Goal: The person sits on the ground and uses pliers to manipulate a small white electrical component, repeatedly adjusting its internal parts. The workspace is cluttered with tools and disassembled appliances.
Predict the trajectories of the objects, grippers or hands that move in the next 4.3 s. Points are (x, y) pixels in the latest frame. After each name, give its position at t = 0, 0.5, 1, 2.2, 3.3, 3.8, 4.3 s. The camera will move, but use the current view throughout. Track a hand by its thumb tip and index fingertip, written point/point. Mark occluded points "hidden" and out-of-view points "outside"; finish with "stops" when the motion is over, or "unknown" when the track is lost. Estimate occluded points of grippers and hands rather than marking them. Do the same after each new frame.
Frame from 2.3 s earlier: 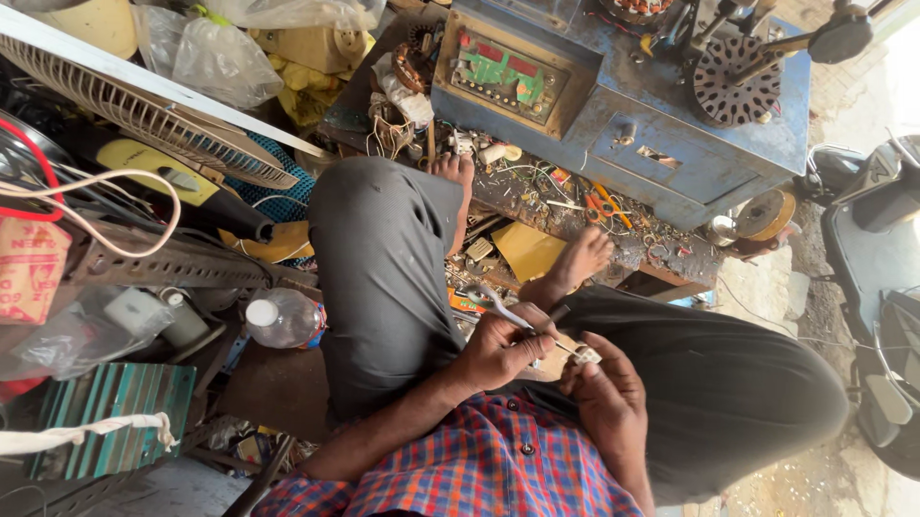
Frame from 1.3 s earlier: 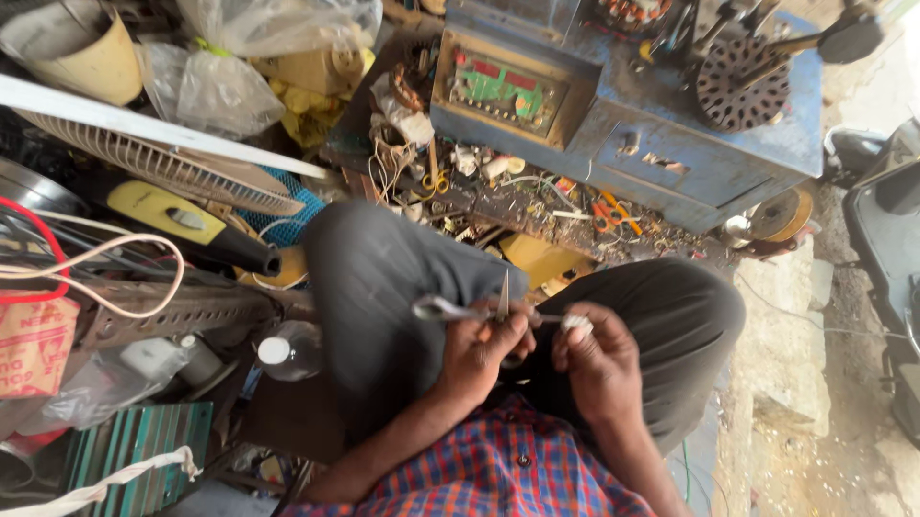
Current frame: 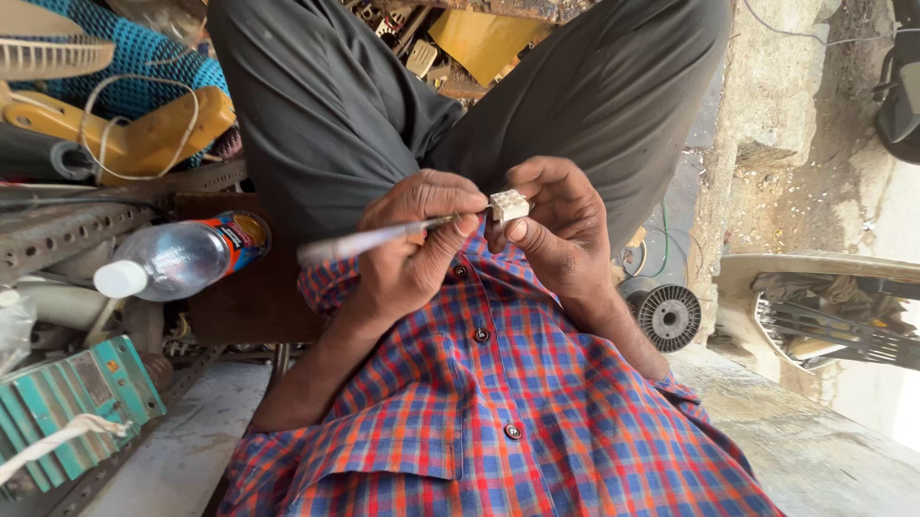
grey-handled scissors: (414, 227) (413, 234) (413, 240) (376, 225) (402, 220) (409, 236) (407, 220)
small white electrical connector: (507, 205) (509, 212) (522, 201) (557, 174) (514, 194) (512, 206) (514, 207)
left hand: (478, 214)/(478, 203) (479, 220)/(480, 205) (465, 229)/(464, 221) (431, 210)/(426, 203) (436, 226)/(448, 228) (463, 223)/(456, 222) (447, 221)/(437, 232)
right hand: (516, 228)/(515, 185) (516, 233)/(517, 186) (520, 225)/(529, 181) (559, 196)/(549, 158) (526, 213)/(506, 176) (507, 230)/(509, 186) (511, 233)/(508, 192)

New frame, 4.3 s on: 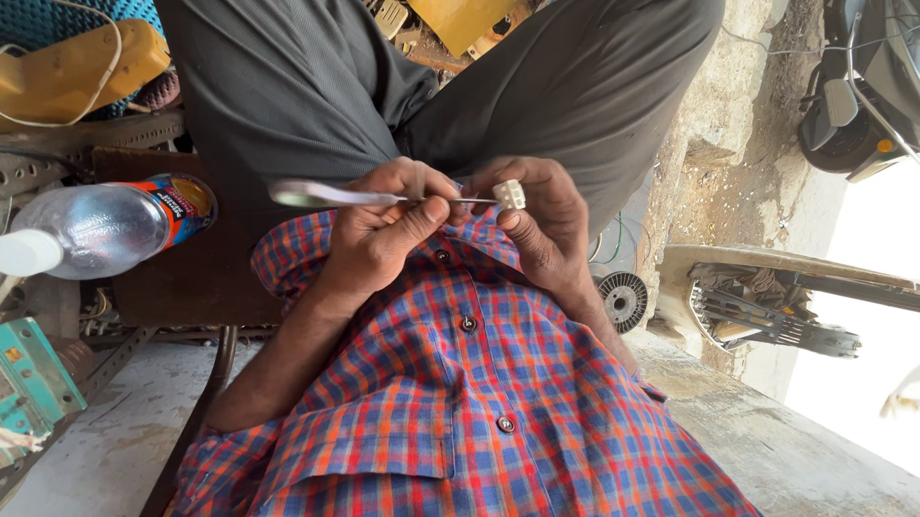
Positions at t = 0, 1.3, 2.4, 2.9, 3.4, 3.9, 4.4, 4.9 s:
grey-handled scissors: (395, 200) (406, 186) (407, 206) (429, 248) (418, 217) (414, 212) (401, 210) (380, 210)
small white electrical connector: (509, 194) (504, 216) (488, 215) (502, 219) (525, 217) (489, 218) (480, 227) (557, 212)
left hand: (439, 203)/(428, 215) (439, 193)/(453, 197) (463, 208)/(457, 199) (463, 242)/(477, 233) (484, 217)/(481, 204) (460, 219)/(467, 219) (443, 220)/(454, 210) (426, 216)/(443, 204)
right hand: (505, 221)/(503, 178) (492, 242)/(496, 194) (464, 243)/(475, 195) (526, 214)/(489, 233) (556, 189)/(518, 242) (483, 231)/(480, 234) (462, 254)/(475, 203) (555, 210)/(547, 192)

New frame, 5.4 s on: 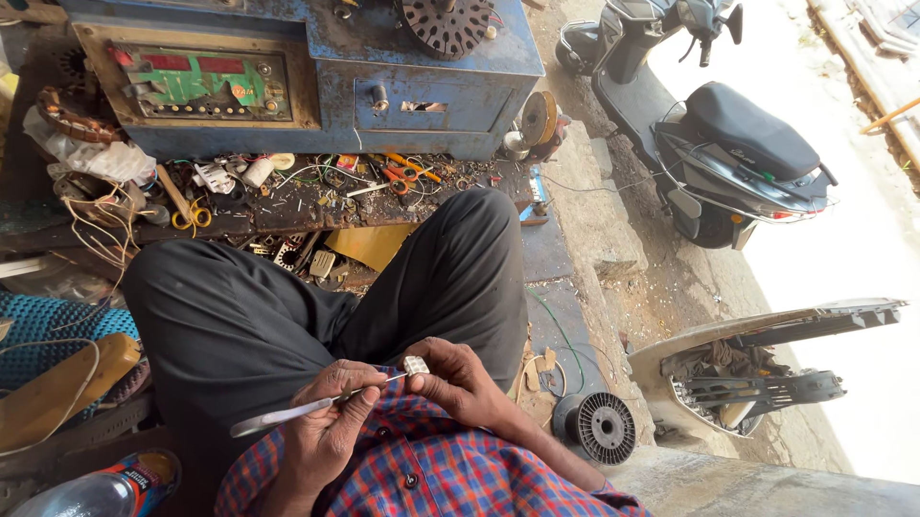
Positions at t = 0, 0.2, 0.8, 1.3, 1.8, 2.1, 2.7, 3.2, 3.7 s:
grey-handled scissors: (325, 402) (321, 406) (329, 405) (332, 410) (295, 374) (300, 406) (339, 393) stops
small white electrical connector: (415, 366) (404, 379) (407, 377) (405, 379) (431, 349) hidden hidden hidden (477, 375)
left hand: (373, 388)/(380, 381) (376, 389)/(383, 381) (377, 389)/(382, 383) (378, 392)/(383, 386) (305, 392)/(296, 376) (279, 428)/(276, 412) (313, 391)/(300, 364) (495, 398)/(490, 396) (473, 386)/(471, 374)
right hand: (411, 383)/(404, 373) (402, 400)/(394, 383) (403, 393)/(396, 383) (400, 396)/(395, 384) (428, 364)/(421, 341) (441, 381)/(436, 364) (458, 358)/(458, 356) (567, 320)/(533, 309) (580, 325)/(537, 311)

